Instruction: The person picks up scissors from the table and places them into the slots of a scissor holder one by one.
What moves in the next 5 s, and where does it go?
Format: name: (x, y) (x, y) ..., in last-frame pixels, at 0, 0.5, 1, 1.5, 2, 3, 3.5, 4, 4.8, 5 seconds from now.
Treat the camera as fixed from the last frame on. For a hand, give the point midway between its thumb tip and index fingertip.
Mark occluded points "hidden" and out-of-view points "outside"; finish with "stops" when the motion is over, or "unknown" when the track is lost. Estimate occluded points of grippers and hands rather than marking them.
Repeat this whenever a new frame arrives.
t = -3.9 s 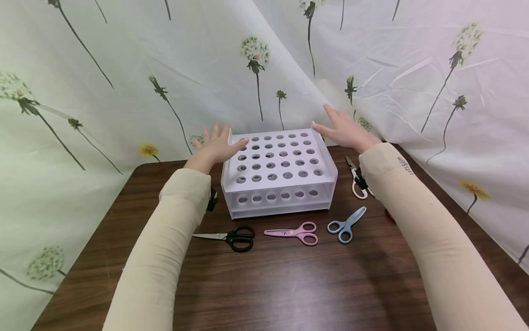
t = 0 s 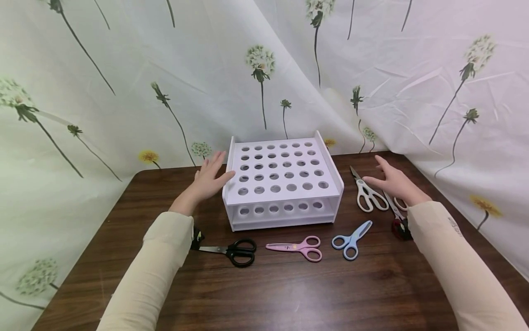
white kitchen scissors: (364, 188) (364, 188) (364, 188) (364, 188) (364, 188) (363, 188) (368, 185) (374, 179) (379, 161) (380, 155)
right hand: (359, 166) (362, 175) (359, 180) (360, 185) (358, 191) (361, 191) (365, 197) (372, 190) (374, 171) (374, 166)

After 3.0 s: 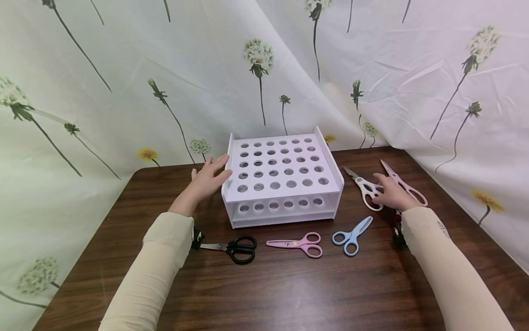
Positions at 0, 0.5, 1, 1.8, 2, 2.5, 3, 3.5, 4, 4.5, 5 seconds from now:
white kitchen scissors: (364, 184) (368, 181) (375, 175) (379, 157) (381, 151) (376, 137) (373, 128) (366, 126) (360, 128) (354, 131) (351, 130)
right hand: (362, 187) (366, 193) (372, 186) (374, 168) (375, 162) (375, 146) (373, 133) (367, 130) (366, 128) (360, 123) (357, 122)

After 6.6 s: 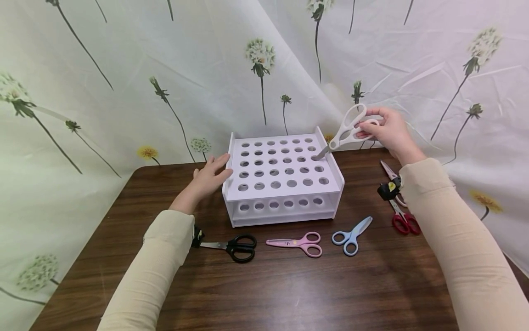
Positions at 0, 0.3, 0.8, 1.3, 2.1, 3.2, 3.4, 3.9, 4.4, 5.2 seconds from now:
white kitchen scissors: (344, 136) (342, 135) (337, 135) (330, 139) (321, 143) stops
right hand: (348, 121) (348, 119) (341, 115) (335, 118) (324, 120) (323, 127) (325, 126) (340, 126) (352, 127) (371, 131)

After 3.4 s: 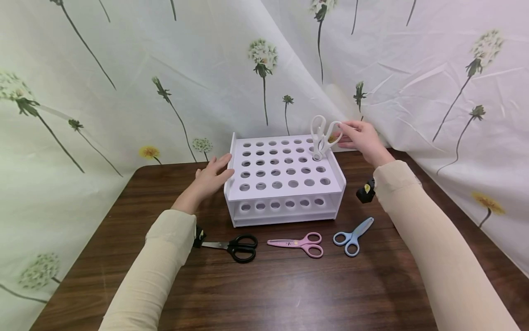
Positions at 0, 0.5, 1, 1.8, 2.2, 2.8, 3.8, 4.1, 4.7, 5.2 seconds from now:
right hand: (327, 127) (342, 126) (354, 127) (373, 132) (381, 134) (391, 145) (398, 158) (399, 164) (405, 172) (402, 179)

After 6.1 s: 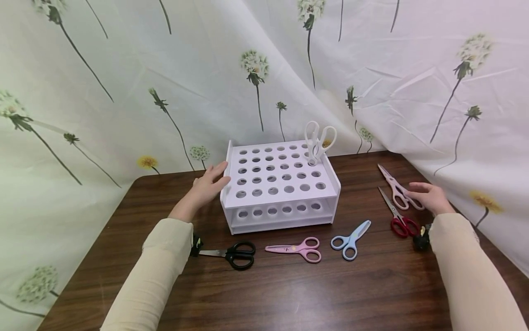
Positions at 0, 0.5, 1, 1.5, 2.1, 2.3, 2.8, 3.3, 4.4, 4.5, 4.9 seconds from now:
large pale pink kitchen scissors: (396, 187) (396, 187) (396, 186) (397, 187) (399, 182) (401, 180) (402, 171) (388, 161) (378, 129) (375, 126) (363, 131)
right hand: (395, 188) (394, 190) (395, 193) (396, 192) (397, 196) (396, 196) (395, 186) (389, 171) (388, 136) (387, 134) (379, 130)

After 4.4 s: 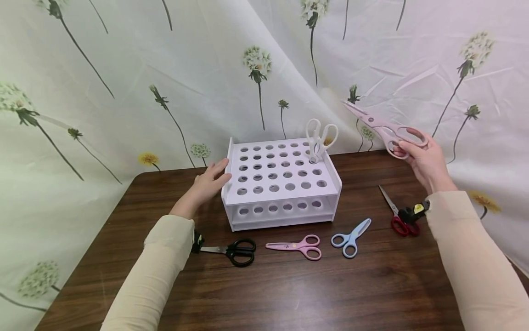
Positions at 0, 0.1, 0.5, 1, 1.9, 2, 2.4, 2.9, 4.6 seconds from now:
large pale pink kitchen scissors: (380, 128) (378, 125) (365, 130) (359, 141) (353, 142) (353, 142) (348, 140) (342, 139) (331, 145)
right hand: (390, 135) (389, 133) (382, 129) (375, 127) (367, 120) (366, 120) (358, 119) (351, 117) (334, 123)

